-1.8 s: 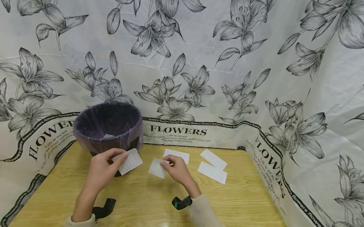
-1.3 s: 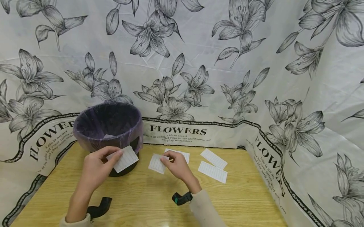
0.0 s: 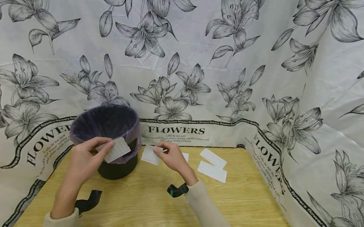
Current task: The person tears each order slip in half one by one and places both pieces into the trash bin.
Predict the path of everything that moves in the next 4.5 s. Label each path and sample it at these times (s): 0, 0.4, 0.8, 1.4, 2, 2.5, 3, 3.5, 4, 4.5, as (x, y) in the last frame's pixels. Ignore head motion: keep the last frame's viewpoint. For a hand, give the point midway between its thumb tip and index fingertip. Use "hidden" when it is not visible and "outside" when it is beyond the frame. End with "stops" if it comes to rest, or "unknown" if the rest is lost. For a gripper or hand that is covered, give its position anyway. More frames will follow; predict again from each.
torn half of white order slip: (117, 149) (118, 141) (114, 135) (110, 134) (101, 136) (96, 136) (96, 131) (94, 124) (94, 119) (96, 118)
torn half of white order slip: (151, 155) (147, 151) (143, 146) (143, 141) (140, 136) (132, 129) (129, 124) (126, 120) (126, 116) (122, 117)
left hand: (120, 143) (120, 135) (117, 130) (115, 129) (108, 132) (103, 132) (102, 126) (101, 119) (99, 113) (101, 112)
right hand: (159, 148) (156, 145) (152, 140) (151, 136) (146, 131) (138, 123) (134, 117) (131, 115) (133, 110) (130, 112)

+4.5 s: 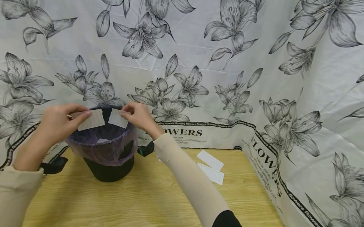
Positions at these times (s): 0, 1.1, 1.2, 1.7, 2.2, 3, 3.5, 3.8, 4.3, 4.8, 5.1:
white lined order slip: (160, 160) (160, 160) (160, 160) (160, 160) (160, 160) (160, 160) (160, 160) (160, 160) (166, 155) (165, 162) (164, 167)
left hand: (97, 113) (100, 109) (99, 108) (97, 107) (97, 105) (144, 121) (154, 133) (154, 135) (155, 140) (160, 147) (163, 154)
right hand: (128, 113) (133, 113) (136, 113) (155, 117) (167, 129) (178, 143) (180, 151) (181, 153) (180, 155) (182, 159) (182, 163)

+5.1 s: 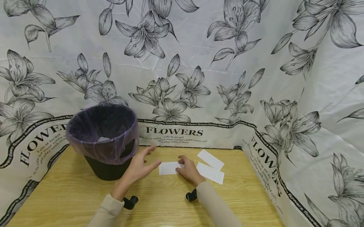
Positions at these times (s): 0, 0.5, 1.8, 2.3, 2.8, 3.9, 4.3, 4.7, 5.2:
white lined order slip: (171, 168) (169, 172) (173, 179) (173, 181) (171, 182) (169, 195) (171, 197) (171, 196) (168, 196)
left hand: (165, 153) (167, 165) (171, 177) (171, 180) (171, 180) (171, 184) stops
right hand: (183, 162) (182, 167) (178, 174) (176, 176) (175, 177) (172, 184) stops

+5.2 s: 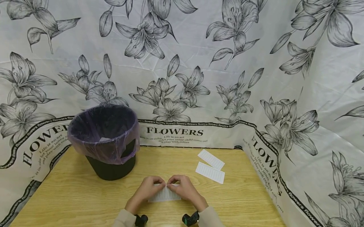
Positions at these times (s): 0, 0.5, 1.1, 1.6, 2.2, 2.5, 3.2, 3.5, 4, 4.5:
white lined order slip: (166, 194) (165, 193) (165, 191) (164, 191) (163, 189) (164, 188) (164, 185) (164, 184) (164, 184) (156, 181)
left hand: (171, 184) (170, 183) (164, 183) (163, 183) (163, 181) (162, 183) (158, 181) (158, 179) (157, 180) (154, 179)
right hand: (172, 184) (173, 183) (177, 182) (176, 182) (180, 181) (181, 180) (182, 180) stops

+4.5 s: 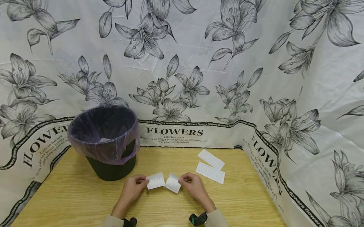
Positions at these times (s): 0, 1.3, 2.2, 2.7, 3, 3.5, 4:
white lined order slip: (156, 181) (153, 173) (154, 158) (152, 150) (146, 146) (139, 140) (130, 131)
torn half of white order slip: (173, 183) (178, 177) (177, 172) (172, 166) (170, 164) (164, 157) (157, 146)
left hand: (154, 179) (151, 169) (152, 155) (148, 148) (143, 144) (134, 137) (125, 129)
right hand: (185, 179) (188, 172) (188, 167) (183, 162) (181, 159) (176, 151) (169, 141)

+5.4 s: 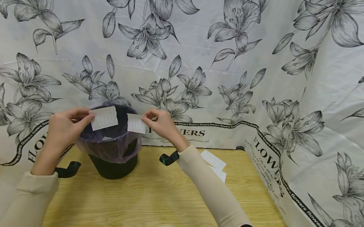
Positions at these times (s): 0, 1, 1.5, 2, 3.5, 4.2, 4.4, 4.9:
white lined order slip: (104, 118) (98, 125) (93, 120) (92, 122) hidden hidden hidden hidden
torn half of white order slip: (136, 124) (122, 121) (122, 120) (126, 120) (120, 121) hidden hidden hidden
left hand: (99, 114) (95, 121) (90, 115) (93, 114) (99, 124) (109, 137) (114, 140) (131, 148)
right hand: (148, 119) (133, 115) (133, 114) (137, 113) (132, 115) (134, 118) (138, 120) (159, 129)

